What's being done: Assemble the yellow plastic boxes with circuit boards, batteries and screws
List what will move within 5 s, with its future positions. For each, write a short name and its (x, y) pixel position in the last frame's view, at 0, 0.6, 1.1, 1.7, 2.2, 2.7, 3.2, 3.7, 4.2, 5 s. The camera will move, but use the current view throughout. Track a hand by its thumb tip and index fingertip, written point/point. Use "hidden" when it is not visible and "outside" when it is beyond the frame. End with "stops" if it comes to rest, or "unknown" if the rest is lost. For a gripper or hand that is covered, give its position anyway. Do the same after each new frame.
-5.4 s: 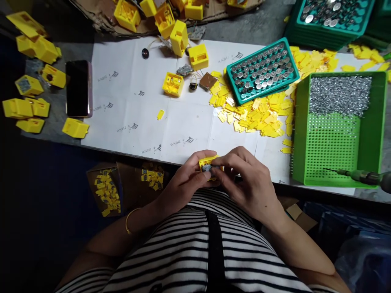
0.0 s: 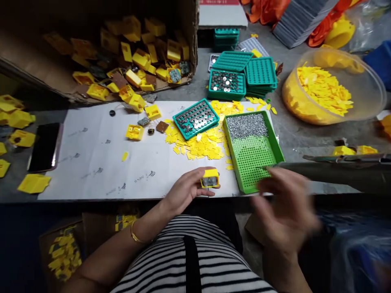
yellow plastic box: (210, 178) (186, 160) (184, 163) (182, 164) (176, 155) (171, 154) (170, 157) (169, 154) (169, 158) (168, 170)
left hand: (206, 171)/(215, 170) (181, 153)/(191, 152) (182, 154)/(190, 152) (180, 155)/(187, 153) (170, 148)/(177, 145) (174, 156)/(170, 148) (171, 162)/(168, 151) (168, 153)/(171, 146) (171, 156)/(171, 149) (167, 167)/(168, 162)
right hand: (234, 188)/(234, 165) (198, 133)/(195, 131) (189, 125)/(189, 125) (194, 128)/(192, 126) (182, 139)/(181, 139) (180, 153)/(180, 153) (177, 154)/(179, 154) (185, 132)/(184, 133) (177, 158)/(176, 160) (183, 159)/(183, 158)

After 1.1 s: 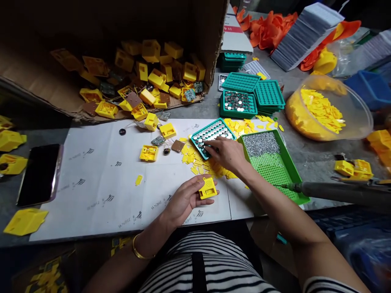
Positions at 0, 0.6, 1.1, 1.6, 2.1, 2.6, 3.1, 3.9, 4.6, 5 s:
yellow plastic box: (207, 188) (205, 189) (197, 179) (194, 179) (193, 184) (191, 179) (190, 182) (190, 197) (188, 194) (188, 190)
left hand: (205, 179)/(210, 175) (203, 181)/(208, 176) (192, 173)/(196, 168) (198, 182)/(193, 174) (196, 190)/(191, 177) (190, 179)/(191, 170) (193, 181)/(191, 173) (190, 194)/(189, 187) (188, 192)/(185, 184) (185, 188)/(189, 177)
right hand: (207, 146)/(205, 144) (212, 148)/(208, 146) (204, 163)/(202, 162) (202, 178)/(201, 177) (200, 179)/(202, 180) (203, 154)/(201, 154) (198, 182)/(196, 183) (207, 185)/(205, 182) (202, 204)/(195, 198) (196, 196)/(191, 188)

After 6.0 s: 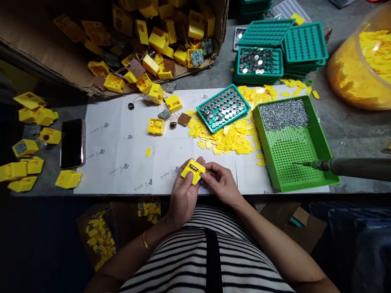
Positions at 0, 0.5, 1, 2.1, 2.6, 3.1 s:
yellow plastic box: (193, 171) (191, 172) (181, 169) (208, 174) (210, 173) (225, 183)
electric screwdriver: (357, 168) (357, 168) (357, 168) (357, 168) (357, 168) outside
yellow battery cover: hidden hidden hidden (217, 176) (212, 168) (226, 177)
left hand: (191, 170)/(194, 159) (191, 171)/(193, 165) (180, 166)/(180, 161) (202, 168)/(209, 163) (210, 171)/(212, 163) (225, 174)/(228, 173)
right hand: (199, 173)/(198, 170) (198, 173)/(196, 169) (202, 150)/(201, 150) (219, 175)/(221, 172) (214, 173)/(214, 173) (362, 187)/(368, 160)

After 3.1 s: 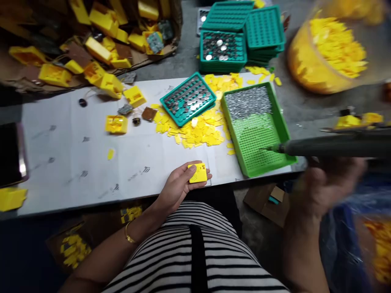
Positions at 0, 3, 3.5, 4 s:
yellow plastic box: (116, 125) (116, 125) (116, 125) (115, 149)
electric screwdriver: (333, 146) hidden hidden (302, 147)
small circuit board: (125, 110) (125, 110) (125, 110) (118, 132)
left hand: (196, 164)/(201, 163) (201, 173)/(205, 176) (123, 134)/(103, 113) (123, 152)/(117, 136)

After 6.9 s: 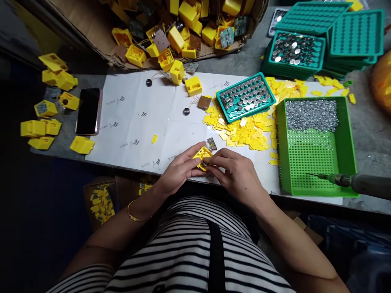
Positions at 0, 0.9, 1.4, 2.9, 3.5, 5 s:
yellow plastic box: (203, 158) (210, 167) (204, 170) (207, 167) (207, 160) (208, 165)
small circuit board: (211, 144) (220, 153) (223, 158) (217, 156) (208, 172) (211, 176)
round black buzzer: (203, 164) (210, 172) hidden (207, 170) (208, 164) (213, 167)
left hand: (202, 158)/(206, 142) (215, 170)/(215, 150) (217, 170)/(214, 163) (211, 159)/(213, 155) (204, 156)/(211, 145) (205, 167)/(203, 157)
right hand: (208, 164)/(202, 163) (223, 162)/(215, 140) (222, 162)/(215, 153) (221, 162)/(216, 159) (218, 176)/(210, 174) (223, 185)/(207, 176)

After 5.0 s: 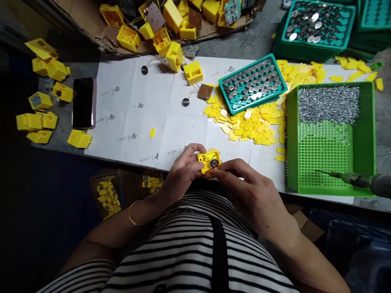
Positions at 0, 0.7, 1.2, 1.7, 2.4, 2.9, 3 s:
yellow plastic box: (209, 161) (211, 168) (211, 166) (212, 165) (214, 162) (242, 164) (246, 169)
electric screwdriver: (374, 182) (374, 182) (374, 182) (374, 182) (374, 182) outside outside
small circuit board: (211, 173) (212, 173) (212, 172) (213, 169) (214, 162) (242, 164) (247, 169)
left hand: (206, 164)/(204, 152) (209, 160)/(212, 158) (208, 160)/(213, 158) (213, 171)/(217, 157) (219, 162)/(217, 151) (248, 163)/(241, 148) (254, 168)/(248, 155)
right hand: (224, 182)/(207, 173) (223, 179)/(208, 172) (221, 178)/(212, 177) (222, 171)/(221, 171) (224, 167)/(218, 165) unknown

